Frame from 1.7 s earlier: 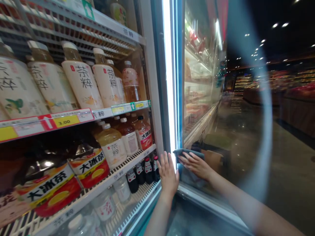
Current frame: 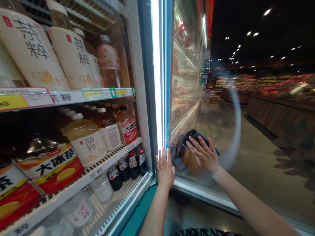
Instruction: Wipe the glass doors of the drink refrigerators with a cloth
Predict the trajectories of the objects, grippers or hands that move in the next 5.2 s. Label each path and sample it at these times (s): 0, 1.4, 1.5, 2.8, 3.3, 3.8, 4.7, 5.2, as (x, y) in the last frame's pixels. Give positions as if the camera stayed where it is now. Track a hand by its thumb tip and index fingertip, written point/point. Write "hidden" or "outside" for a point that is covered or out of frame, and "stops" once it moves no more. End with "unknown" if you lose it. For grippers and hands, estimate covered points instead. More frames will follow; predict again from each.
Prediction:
dark cleaning cloth: (197, 141) (250, 159) (239, 165) outside outside outside outside outside
left hand: (172, 166)/(169, 150) (209, 163)/(209, 150) (214, 166)/(214, 153) (278, 183)/(293, 170) (296, 190)/(314, 176) (297, 192)/outside (282, 189)/(300, 177) (253, 183)/(261, 169)
right hand: (195, 152)/(186, 144) (236, 169)/(237, 159) (234, 172)/(232, 162) (308, 191)/outside outside outside outside/(310, 191) (306, 199)/(306, 185)

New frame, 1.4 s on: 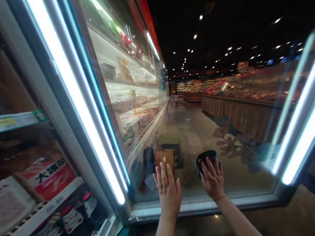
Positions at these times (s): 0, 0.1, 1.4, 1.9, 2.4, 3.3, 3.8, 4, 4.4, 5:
dark cleaning cloth: (206, 161) (200, 170) (259, 161) (275, 159) (271, 167) (257, 170) (253, 166) (232, 165) (240, 163) (208, 167)
left hand: (174, 180)/(168, 168) (180, 182)/(174, 169) (231, 174)/(235, 159) (243, 174)/(247, 159) (244, 175)/(249, 161) (235, 178)/(240, 163) (216, 181)/(217, 166) (209, 183)/(209, 168) (197, 186)/(197, 171) (182, 193)/(175, 178)
right hand: (199, 174)/(196, 165) (199, 178)/(194, 170) (249, 170)/(255, 160) (267, 165)/(278, 154) (273, 176)/(271, 163) (258, 179)/(250, 168) (250, 176)/(247, 166) (234, 176)/(228, 166) (236, 174)/(231, 163) (207, 180)/(200, 171)

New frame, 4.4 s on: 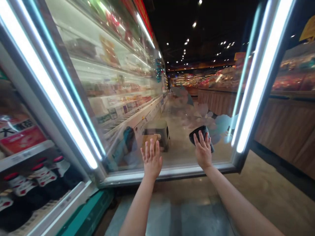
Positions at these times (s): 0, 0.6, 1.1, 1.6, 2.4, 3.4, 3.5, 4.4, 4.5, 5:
dark cleaning cloth: (200, 137) (170, 140) (154, 147) (142, 147) (132, 159) (93, 154) (101, 161) (142, 171) (146, 170) (179, 166)
left hand: (160, 157)/(157, 143) (147, 163)/(140, 149) (136, 167)/(124, 154) unknown
right hand: (197, 148)/(191, 137) (169, 151)/(161, 143) (154, 158)/(144, 152) (141, 160)/(131, 155) (127, 171)/(119, 171) (97, 164)/(76, 164) (104, 171)/(84, 172) (141, 182)/(130, 183) (146, 180)/(136, 182) (179, 174)/(169, 175)

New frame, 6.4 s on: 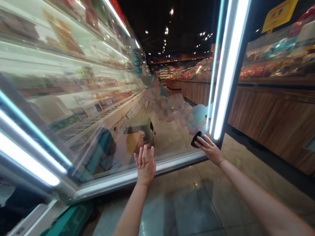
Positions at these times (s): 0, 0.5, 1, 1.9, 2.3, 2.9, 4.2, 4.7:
dark cleaning cloth: (198, 140) (188, 159) (135, 177) (206, 152) (209, 128) (217, 118) (221, 149) (221, 139)
left hand: (152, 160)/(153, 149) (140, 169)/(141, 156) (122, 179)/(122, 164) (174, 166)/(177, 155) (182, 165)/(185, 153) (184, 165)/(188, 154) (187, 163)/(190, 151) (190, 162)/(194, 150)
right hand: (204, 147)/(193, 143) (195, 166)/(184, 161) (137, 188)/(131, 185) (210, 159)/(200, 154) (213, 139)/(208, 129) (217, 128)/(212, 120) (217, 153)/(209, 150) (220, 141)/(226, 130)

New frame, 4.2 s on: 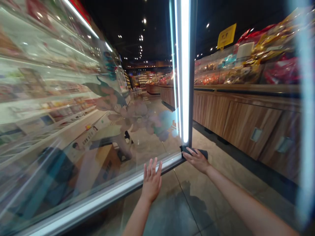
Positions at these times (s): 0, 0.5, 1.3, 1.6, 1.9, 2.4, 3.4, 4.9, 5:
dark cleaning cloth: (193, 153) (191, 144) (190, 138) (189, 116) (191, 116) (188, 73) outside hidden hidden
left hand: (160, 176)/(162, 162) (163, 174)/(166, 160) (178, 146)/(185, 131) (179, 130)/(188, 115) (176, 115)/(187, 97) (173, 82)/(183, 59) outside unknown
right hand: (190, 158)/(182, 156) (190, 146)/(193, 136) (189, 139)/(193, 129) (187, 121)/(194, 110) (187, 121)/(194, 109) (184, 74)/(194, 58) outside unknown

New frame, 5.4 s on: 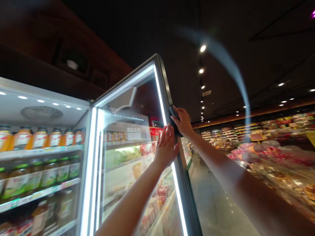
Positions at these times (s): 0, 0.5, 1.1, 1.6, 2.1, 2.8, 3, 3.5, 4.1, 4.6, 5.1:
dark cleaning cloth: (175, 119) (166, 132) outside outside outside hidden hidden hidden hidden hidden hidden
silver-framed glass refrigerator door: (135, 174) (120, 201) (117, 212) (102, 232) outside hidden hidden hidden hidden hidden hidden
left hand: (177, 144)/(173, 127) (166, 174)/(162, 150) outside outside unknown
right hand: (171, 116)/(171, 107) (162, 131)/(162, 114) outside outside/(157, 230) outside unknown

